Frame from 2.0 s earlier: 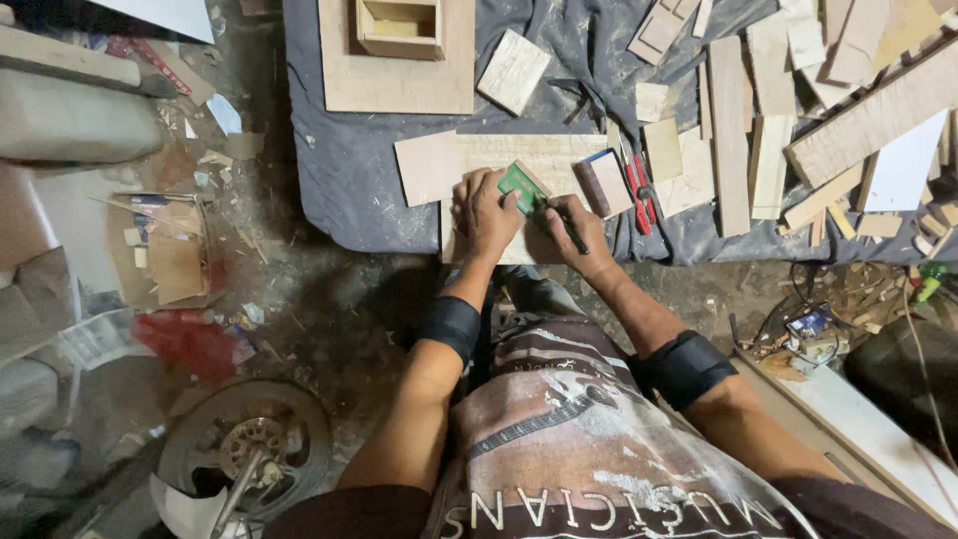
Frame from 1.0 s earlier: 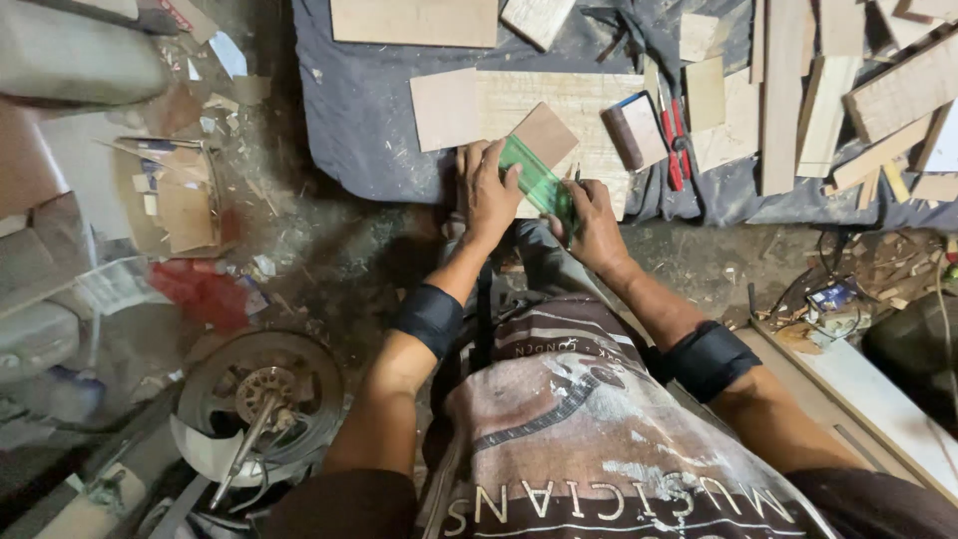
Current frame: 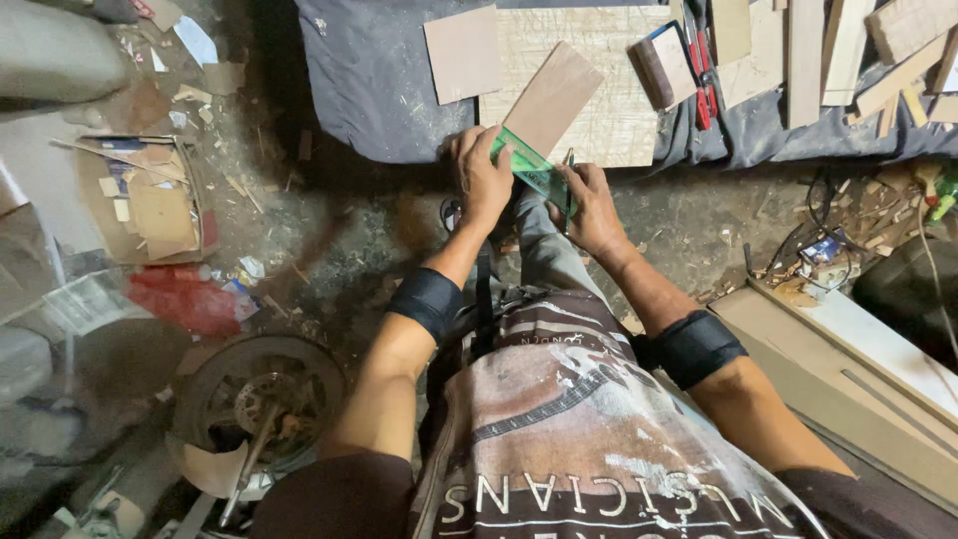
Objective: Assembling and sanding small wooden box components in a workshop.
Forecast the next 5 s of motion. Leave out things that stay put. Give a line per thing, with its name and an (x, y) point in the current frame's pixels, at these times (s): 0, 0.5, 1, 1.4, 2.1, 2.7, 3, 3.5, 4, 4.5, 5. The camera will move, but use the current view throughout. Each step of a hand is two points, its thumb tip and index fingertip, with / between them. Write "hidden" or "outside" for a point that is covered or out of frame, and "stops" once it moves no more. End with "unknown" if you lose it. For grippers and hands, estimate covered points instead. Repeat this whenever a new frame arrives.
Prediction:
green transparent ruler: (539, 174) (539, 174) (539, 172) (550, 178) (551, 184) (550, 183) (552, 182) (623, 142) (606, 119) (576, 114) (574, 116)
black pen: (569, 183) (570, 184) (569, 182) (589, 180) (582, 164) (578, 160) (600, 161) (651, 188) (625, 159) (572, 164) (568, 161)
small brown plywood piece: (549, 102) (549, 102) (551, 101) (550, 98) (552, 98) (550, 97) (551, 98) (558, 99) (579, 109) stops
left hand: (506, 150)/(499, 129) (508, 148)/(498, 129) (518, 146)/(499, 129) (516, 146)/(497, 133) (518, 146)/(498, 134) (517, 146)/(497, 133) (517, 144)/(498, 134) (545, 164)/(551, 101) (575, 97)/(573, 69) (574, 74)/(585, 49) (572, 65)/(584, 49)
right hand: (551, 207)/(559, 166) (553, 209)/(559, 166) (553, 208)/(558, 165) (570, 169)/(572, 147) (557, 159)/(552, 153) (557, 157)/(555, 152) (580, 155)/(575, 142) (624, 199)/(641, 157) (601, 161)/(628, 125) (556, 159)/(586, 135) (552, 155)/(580, 132)

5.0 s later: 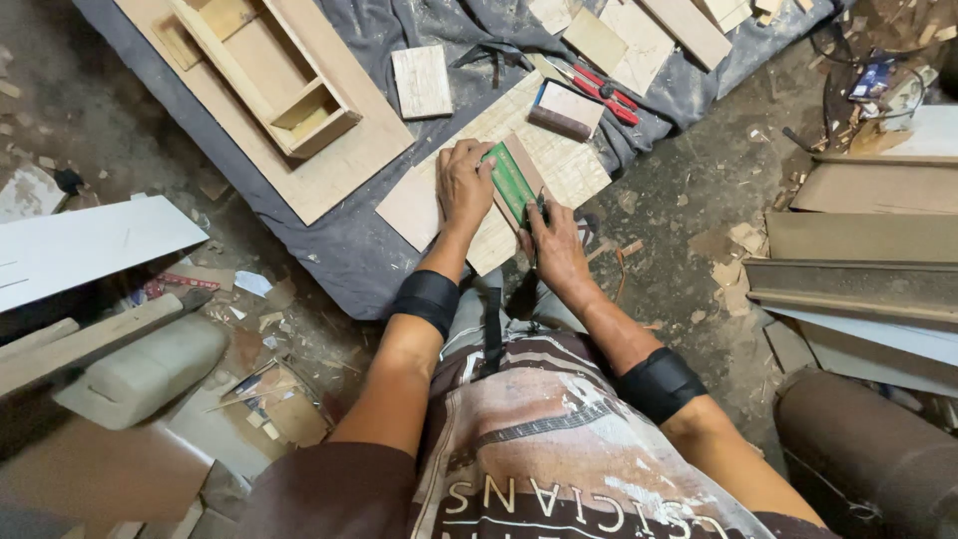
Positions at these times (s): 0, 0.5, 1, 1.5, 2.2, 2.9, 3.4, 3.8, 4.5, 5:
green transparent ruler: (518, 195) (516, 195) (530, 211) stops
black pen: (537, 229) (536, 228) (578, 263) (569, 262) (564, 241) stops
left hand: (491, 162)/(492, 145) (490, 161)/(485, 149) (491, 162)/(486, 149) (491, 162)/(486, 149) (492, 160)/(495, 140) (492, 160)/(496, 141) (491, 160)/(487, 146) (490, 161)/(485, 150) (513, 185)/(495, 158) (519, 204)/(493, 159)
right hand: (522, 233)/(531, 203) (522, 233)/(530, 203) (549, 264)/(574, 231) (541, 267)/(568, 232) (532, 258)/(563, 213) stops

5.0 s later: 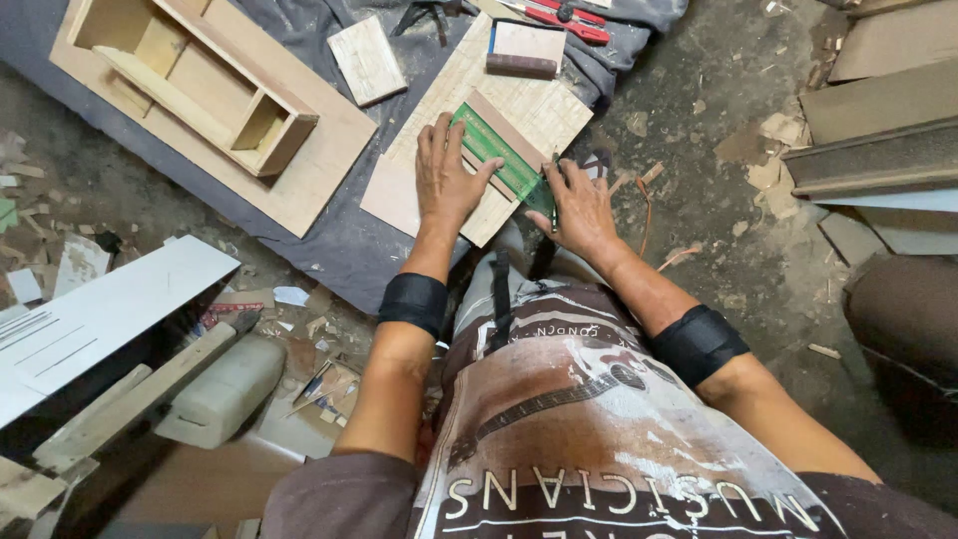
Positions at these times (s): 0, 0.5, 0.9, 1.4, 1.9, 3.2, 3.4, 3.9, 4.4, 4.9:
black pen: (554, 192) (583, 184) (572, 179) (509, 121) (540, 150) (554, 168) (574, 188) (560, 183) (570, 184) (526, 152)
right hand: (530, 217)/(548, 162) (569, 176)/(562, 162) (556, 176)/(549, 169) (489, 123)/(484, 113) (517, 155)/(516, 154) (537, 176)/(536, 170) (565, 197)/(562, 187) (547, 186)/(544, 176) (556, 189)/(558, 180) (508, 160)/(512, 152)

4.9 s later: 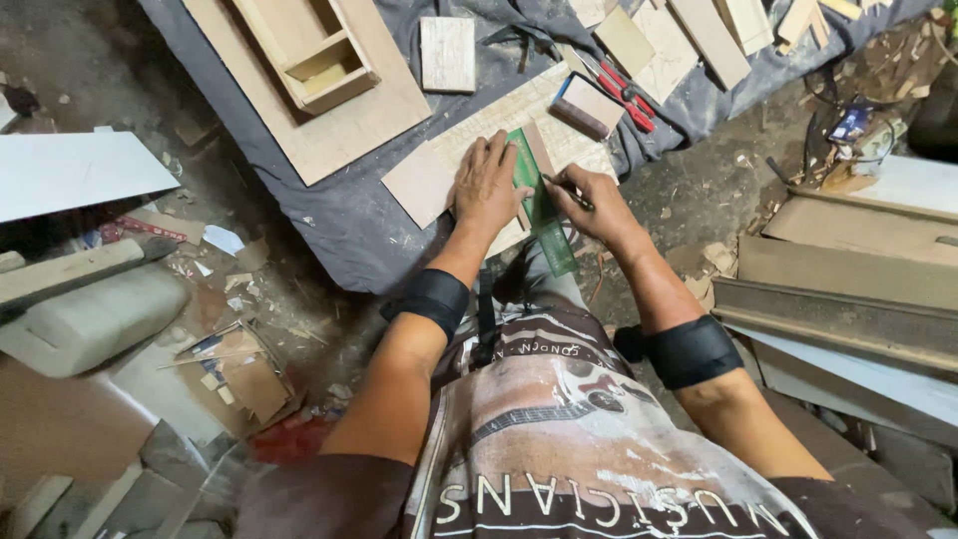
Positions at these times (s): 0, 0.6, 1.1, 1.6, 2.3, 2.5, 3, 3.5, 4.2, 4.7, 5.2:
green transparent ruler: (539, 202) (539, 200) (609, 146) (637, 38) (634, 49) stops
black pen: (570, 192) (609, 258) (640, 192) (693, 60) (721, 214) (741, 261) (722, 267) (699, 300) (693, 276) (702, 273) (695, 231)
small brown plywood piece: (530, 175) (535, 174) (526, 177) (526, 177) (526, 177) (526, 177) (526, 177) (526, 189) (524, 189) (524, 194) (518, 179)
left hand: (530, 194)/(512, 145) (530, 194)/(511, 144) (481, 185)/(457, 172) (477, 401)/(466, 406) (488, 303)/(478, 307) (508, 255)/(494, 255) (493, 206)/(498, 186) (499, 207)/(523, 154) (519, 236)/(488, 194) (528, 245)/(493, 209) (528, 232)/(492, 187)
right hand: (552, 192)/(557, 187) (590, 259)/(597, 257) (626, 200)/(626, 208) (685, 83)/(691, 89) (721, 232)/(723, 223) (733, 278)/(733, 272) (712, 275)/(711, 269) (694, 308)/(689, 299) (683, 284)/(680, 280) (694, 289)/(693, 280) (694, 254)/(693, 245)

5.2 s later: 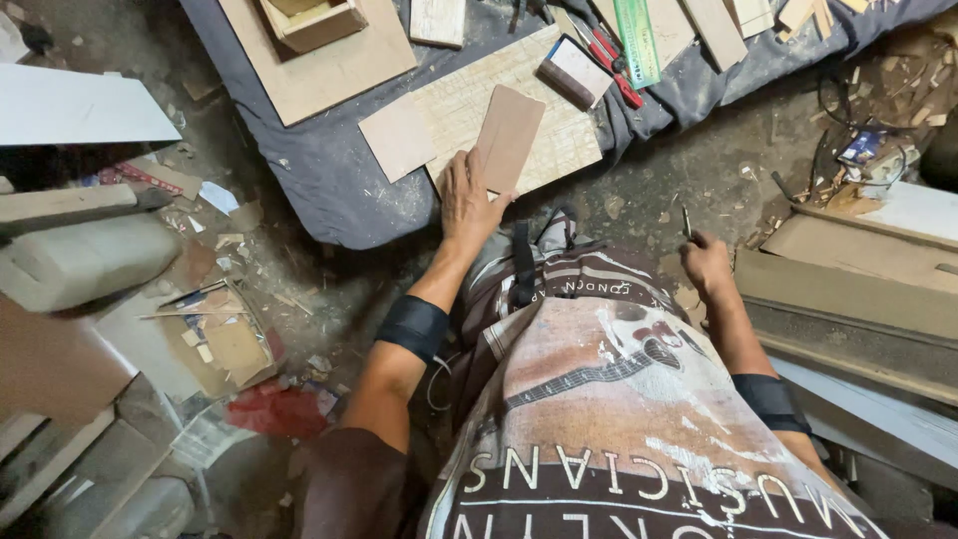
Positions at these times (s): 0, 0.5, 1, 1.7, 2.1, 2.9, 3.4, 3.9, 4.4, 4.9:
black pen: (689, 228) (615, 178) (558, 98) (643, 46) stops
small brown plywood piece: (506, 141) (512, 140) (498, 141) (487, 136) (508, 95) (503, 142) (486, 148) (474, 146) (484, 157) (531, 156)
sanding block: (575, 73) (575, 73) (575, 73) (575, 73) (575, 73) (565, 70) (544, 93) (523, 96) (525, 90) (639, 209)
left hand: (511, 196)/(477, 145) (505, 184)/(505, 112) (491, 148)/(478, 77) (462, 109)/(468, 79) (506, 158)/(510, 147) (535, 172)/(486, 113) (523, 165)/(467, 128) (511, 166)/(466, 144) (504, 209)/(475, 172) (534, 191)/(532, 142)
right hand: (683, 246)/(683, 238) (619, 195)/(619, 184) (553, 108)/(563, 96) (653, 67)/(651, 52) (587, 100)/(599, 59) (578, 103)/(580, 70) (560, 92)/(550, 86) (572, 105)/(582, 96) (527, 108)/(538, 107) (638, 213)/(634, 193)

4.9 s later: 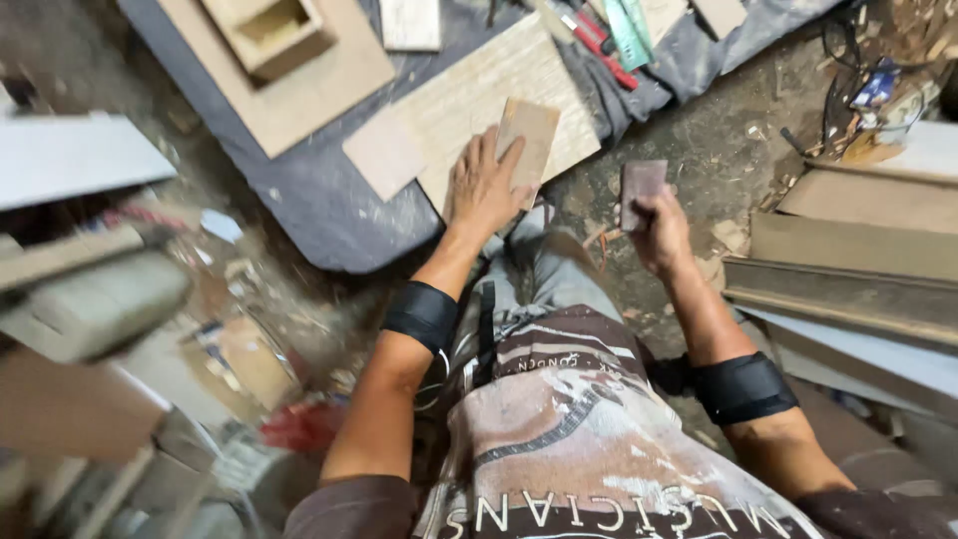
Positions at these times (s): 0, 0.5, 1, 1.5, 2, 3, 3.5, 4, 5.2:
small brown plywood piece: (521, 151) (536, 165) (520, 187) (520, 176) stops
sanding block: (642, 193) (572, 189) (526, 205) (525, 205) (557, 181) (558, 181) (568, 174) (518, 210) (489, 236)
left hand: (529, 189)/(519, 137) (549, 162)/(572, 123) (531, 180)/(561, 159) (529, 178)/(560, 153) (530, 173)/(561, 146) stops
right hand: (641, 197)/(635, 176) (576, 190)/(574, 187) (530, 203)/(541, 191) (529, 205)/(544, 193) (540, 194)/(535, 186) (563, 183)/(577, 167) (559, 183)/(568, 165) (528, 211)/(543, 193) (489, 241)/(503, 226)

